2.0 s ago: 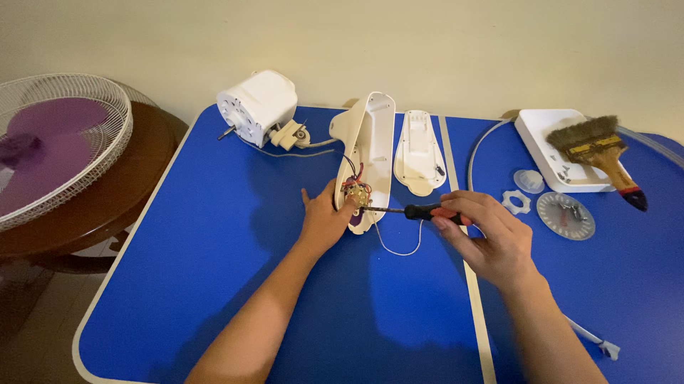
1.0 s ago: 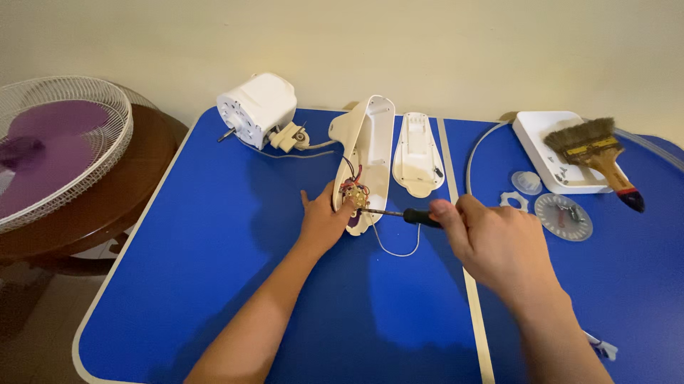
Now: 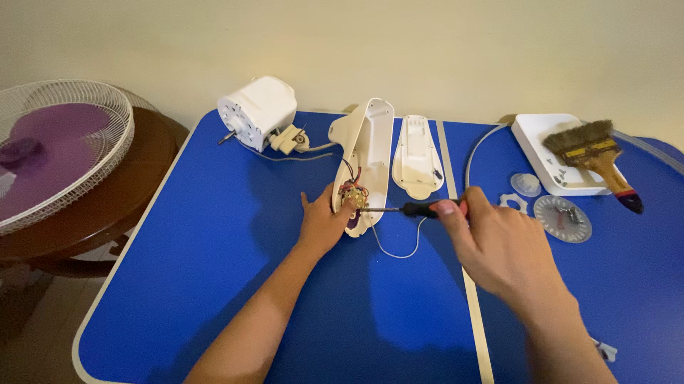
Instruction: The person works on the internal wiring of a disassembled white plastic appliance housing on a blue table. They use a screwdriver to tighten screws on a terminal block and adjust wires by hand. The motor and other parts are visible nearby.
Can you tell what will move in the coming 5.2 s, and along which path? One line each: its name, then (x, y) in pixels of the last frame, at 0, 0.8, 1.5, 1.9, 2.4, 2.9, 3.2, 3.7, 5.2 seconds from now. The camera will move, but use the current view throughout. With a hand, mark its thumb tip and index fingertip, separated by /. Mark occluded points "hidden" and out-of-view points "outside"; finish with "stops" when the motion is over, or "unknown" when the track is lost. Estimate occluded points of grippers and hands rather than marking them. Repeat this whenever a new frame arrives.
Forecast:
red and black screwdriver: (415, 210) (405, 204) (403, 199) (402, 201) (402, 202) (403, 204) (403, 199) (402, 203) (423, 191)
right hand: (448, 206)/(470, 221) (446, 189)/(446, 195) (426, 180)/(431, 176) (426, 184)/(422, 164) (423, 190)/(433, 192) (421, 192)/(435, 174) (423, 186)/(436, 176) (425, 194)/(437, 195) (456, 174)/(447, 164)

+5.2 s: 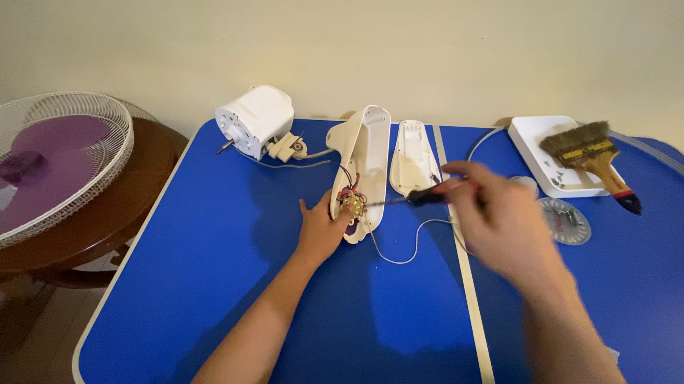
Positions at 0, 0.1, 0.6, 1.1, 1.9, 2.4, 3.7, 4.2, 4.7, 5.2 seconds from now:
red and black screwdriver: (421, 197) (446, 183) (447, 208) (418, 221) (427, 234) stops
white plastic fan housing: (362, 171) (362, 168) (361, 168) (360, 168) (359, 168) (361, 168) (360, 166) (344, 172) stops
left hand: (353, 206)/(347, 192) (352, 204)/(348, 188) (350, 204)/(345, 188) (342, 200)/(344, 185) (342, 202)/(339, 185) (339, 198)/(339, 185) (350, 181)/(330, 165) (324, 190)/(324, 179) (328, 193)/(325, 176) (336, 193)/(326, 173)
right hand: (454, 180)/(445, 169) (498, 172)/(487, 169) (479, 220)/(472, 209) (425, 242)/(428, 217) (347, 223)/(359, 194) (348, 223)/(365, 204) (349, 222)/(356, 191) (351, 233)/(352, 194) (351, 231)/(356, 197) (352, 232)/(361, 199)

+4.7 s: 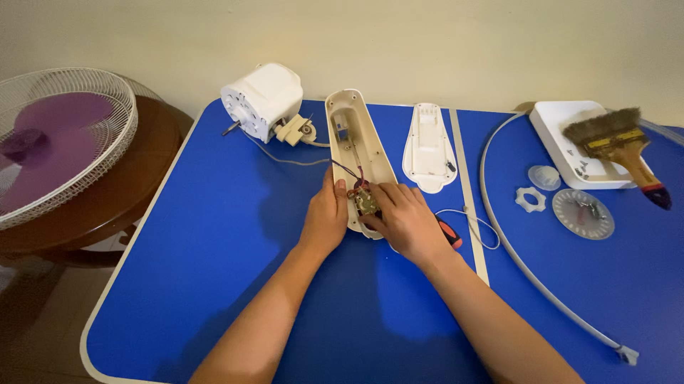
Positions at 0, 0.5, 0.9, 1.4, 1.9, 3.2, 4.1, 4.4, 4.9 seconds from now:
left hand: (340, 181)/(337, 163) (348, 181)/(338, 159) (370, 203)/(348, 164) (372, 203)/(350, 167) (372, 202)/(356, 177) stops
right hand: (363, 220)/(369, 185) (365, 221)/(374, 187) (369, 224)/(373, 190) (368, 221)/(373, 189) (372, 223)/(376, 186) (431, 171)/(434, 172) (377, 195)/(375, 184) (379, 201)/(374, 188) (378, 208)/(363, 192)

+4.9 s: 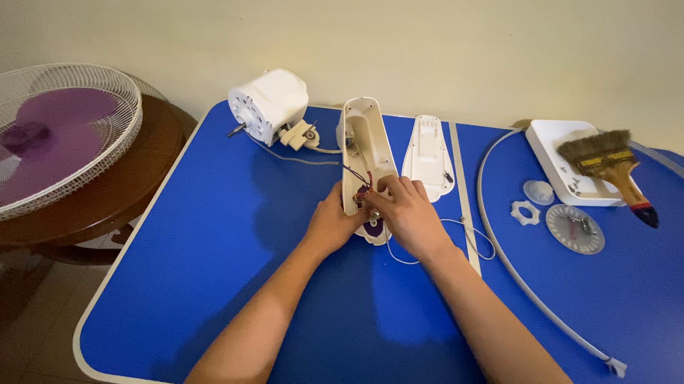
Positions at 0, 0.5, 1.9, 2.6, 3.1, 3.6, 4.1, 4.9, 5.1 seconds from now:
red and black screwdriver: (449, 233) (449, 233) (449, 233) (449, 233) (431, 219) (484, 192) (453, 193) stops
wired switch terminal block: (370, 206) (367, 205) (372, 206) (374, 206) (374, 204) (377, 200) (384, 199) stops
left hand: (373, 207)/(356, 183) (372, 209)/(356, 184) (376, 209)/(356, 187) (376, 208)/(358, 186) (376, 207)/(358, 182) (380, 204)/(352, 171) (386, 202)/(361, 169) stops
right hand: (380, 213)/(365, 197) (375, 214)/(364, 198) (386, 219)/(370, 201) (422, 193)/(413, 184) (437, 235)/(451, 234) (513, 191)/(528, 180) (475, 197)/(501, 178) stops

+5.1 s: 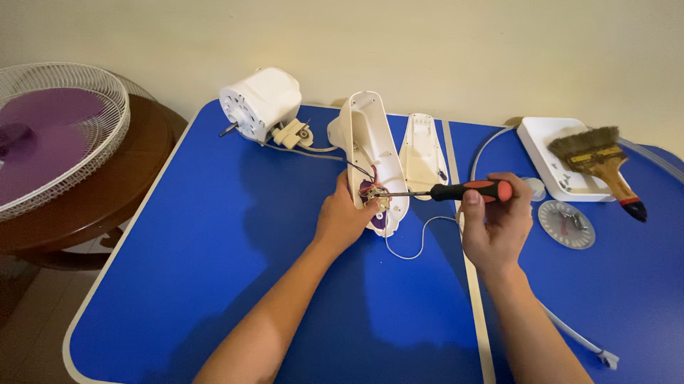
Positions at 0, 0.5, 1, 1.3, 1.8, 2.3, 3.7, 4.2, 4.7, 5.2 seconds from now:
red and black screwdriver: (448, 192) (450, 193) (447, 196) (448, 196) (447, 196) (444, 198) (405, 182) (401, 185) stops
right hand: (472, 192)/(495, 176) (477, 195)/(499, 179) (470, 198)/(492, 182) (470, 197)/(493, 181) (470, 199)/(495, 184) (466, 204)/(493, 186) (427, 174)/(435, 158) (412, 180)/(416, 150) (416, 181)/(423, 166) (408, 181)/(413, 136)

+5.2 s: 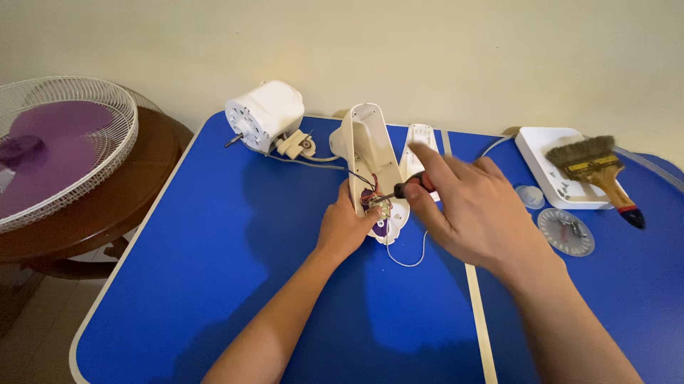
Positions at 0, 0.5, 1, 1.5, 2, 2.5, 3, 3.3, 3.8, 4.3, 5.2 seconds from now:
red and black screwdriver: (402, 190) (400, 191) (407, 188) (398, 194) (399, 191) (398, 189) (399, 190) (414, 191) (453, 217) (443, 217) (412, 212)
right hand: (411, 188)/(416, 145) (403, 189)/(402, 146) (397, 197)/(424, 190) (406, 205)/(405, 176) (405, 193)/(410, 155) (407, 190)/(409, 147) (402, 193)/(408, 163) (407, 195)/(425, 178) (467, 208)/(491, 204) (453, 207)/(475, 202) (411, 229)/(414, 200)

